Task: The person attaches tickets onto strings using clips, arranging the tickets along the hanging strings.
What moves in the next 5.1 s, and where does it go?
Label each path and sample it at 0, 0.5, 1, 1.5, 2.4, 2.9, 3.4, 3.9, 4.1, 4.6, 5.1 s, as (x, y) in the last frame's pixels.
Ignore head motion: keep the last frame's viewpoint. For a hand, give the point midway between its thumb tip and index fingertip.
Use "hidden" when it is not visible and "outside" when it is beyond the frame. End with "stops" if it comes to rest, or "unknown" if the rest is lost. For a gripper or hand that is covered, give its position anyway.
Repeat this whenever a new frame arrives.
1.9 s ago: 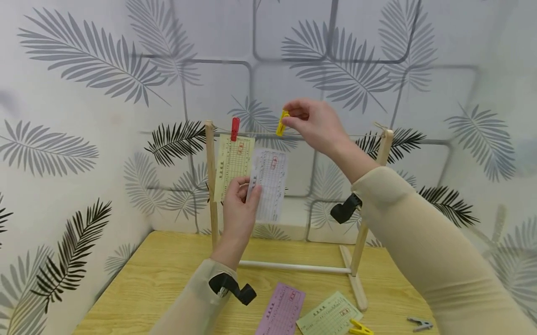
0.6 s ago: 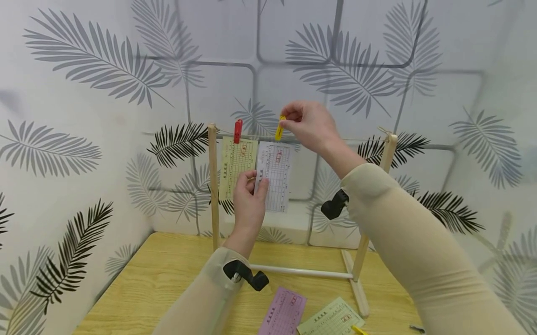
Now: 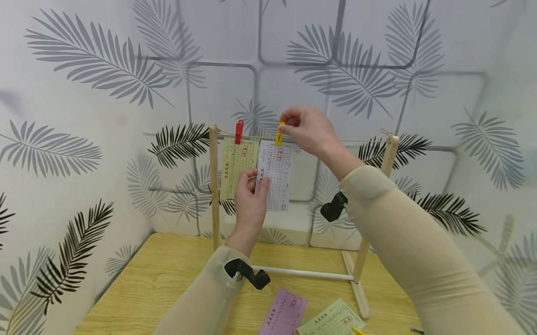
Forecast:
left hand: (267, 174) (267, 174) (267, 175) (266, 175) (266, 176) (265, 180) (260, 192) (260, 216) (261, 225) (270, 249) (276, 267)
right hand: (280, 130) (280, 130) (280, 132) (279, 133) (278, 132) (284, 132) (295, 139) (309, 153) (313, 166) (318, 202) (328, 230)

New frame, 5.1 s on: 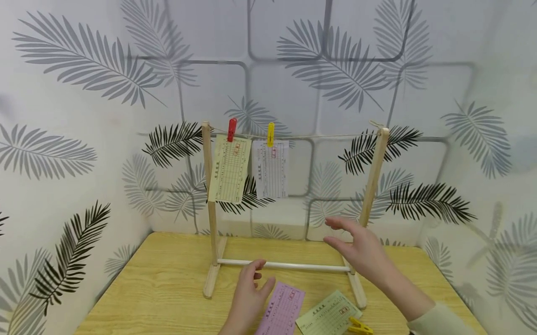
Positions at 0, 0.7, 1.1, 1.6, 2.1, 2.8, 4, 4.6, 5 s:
pink ticket: (280, 312) (280, 312) (283, 312) (283, 311) (278, 310) (278, 310) (272, 306) (274, 302) (277, 298)
left hand: (272, 262) (276, 279) (278, 288) (278, 296) (273, 299) (274, 295) (268, 286) (266, 282) (270, 279)
right hand: (322, 224) (344, 257) (349, 273) (352, 287) (350, 298) (351, 305) (355, 314) stops

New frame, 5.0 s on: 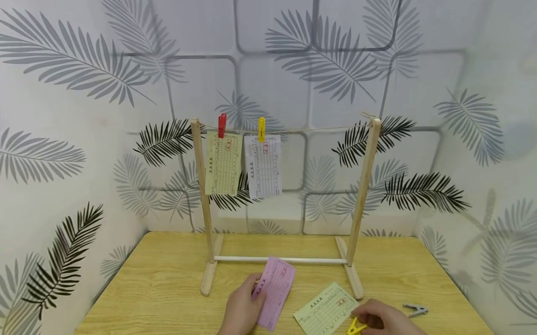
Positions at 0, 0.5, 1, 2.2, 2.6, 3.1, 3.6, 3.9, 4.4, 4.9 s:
pink ticket: (273, 293) (276, 282) (277, 273) (278, 253) (279, 244) (280, 232) (284, 219) (287, 210) (293, 197) (299, 186)
yellow clip: (356, 328) (354, 328) (352, 318) (349, 252) (348, 230) (340, 198) (327, 162) (322, 145) (314, 127) (309, 119)
left hand: (267, 275) (270, 267) (270, 259) (269, 241) (271, 232) (272, 222) (276, 211) (279, 204) (283, 192) (288, 182)
right hand: (351, 309) (355, 311) (352, 299) (349, 241) (346, 222) (339, 193) (327, 160) (323, 143) (313, 124) (308, 116)

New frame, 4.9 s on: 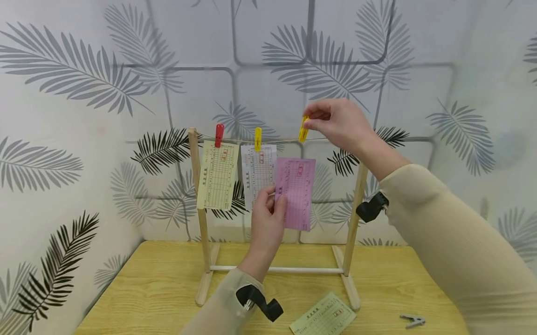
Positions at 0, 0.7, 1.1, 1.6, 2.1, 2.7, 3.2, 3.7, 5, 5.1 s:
pink ticket: (294, 194) (298, 183) (301, 179) (301, 177) (301, 177) (301, 177) (300, 179) (299, 179) (300, 173) (300, 173)
yellow clip: (304, 128) (301, 129) (301, 131) (303, 136) (303, 138) stops
left hand: (284, 190) (287, 180) (289, 177) (289, 176) (290, 175) (290, 176) (287, 179) (284, 183) (278, 193) (278, 195)
right hand: (303, 125) (298, 125) (299, 126) (300, 130) (300, 132) (299, 133) (297, 135) (297, 135) (310, 139) (312, 141)

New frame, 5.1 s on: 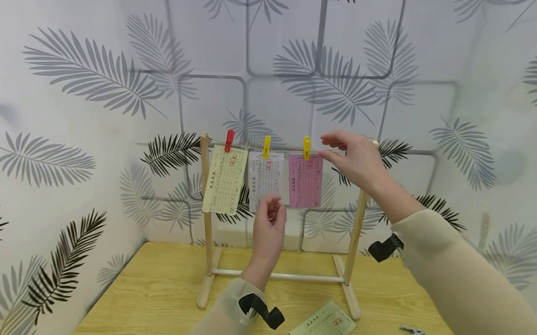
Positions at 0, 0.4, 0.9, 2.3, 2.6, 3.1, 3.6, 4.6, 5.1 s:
left hand: (284, 201) (285, 209) (285, 222) (293, 257) (295, 263) (301, 275) (308, 287) (313, 299) (318, 304)
right hand: (319, 149) (324, 162) (333, 188) (362, 257) (369, 263) (383, 272) (398, 284) (408, 306) (404, 311)

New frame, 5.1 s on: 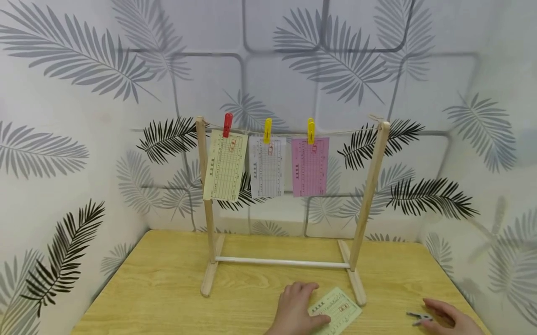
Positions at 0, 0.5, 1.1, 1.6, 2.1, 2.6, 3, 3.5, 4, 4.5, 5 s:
pale green ticket: (331, 314) (331, 313) (327, 312) (326, 312) (320, 309) (319, 304) (320, 299) (321, 295) stops
gray clip: (420, 318) (420, 318) (420, 318) (420, 319) (420, 317) (417, 319) (412, 323) (408, 320) stops
left hand: (322, 292) (319, 296) (315, 300) (315, 299) (314, 289) (313, 286) (314, 283) (312, 280) (311, 276) stops
right hand: (410, 297) (410, 299) (408, 300) (406, 305) (405, 306) (411, 310) (409, 310) (406, 305) (399, 302) stops

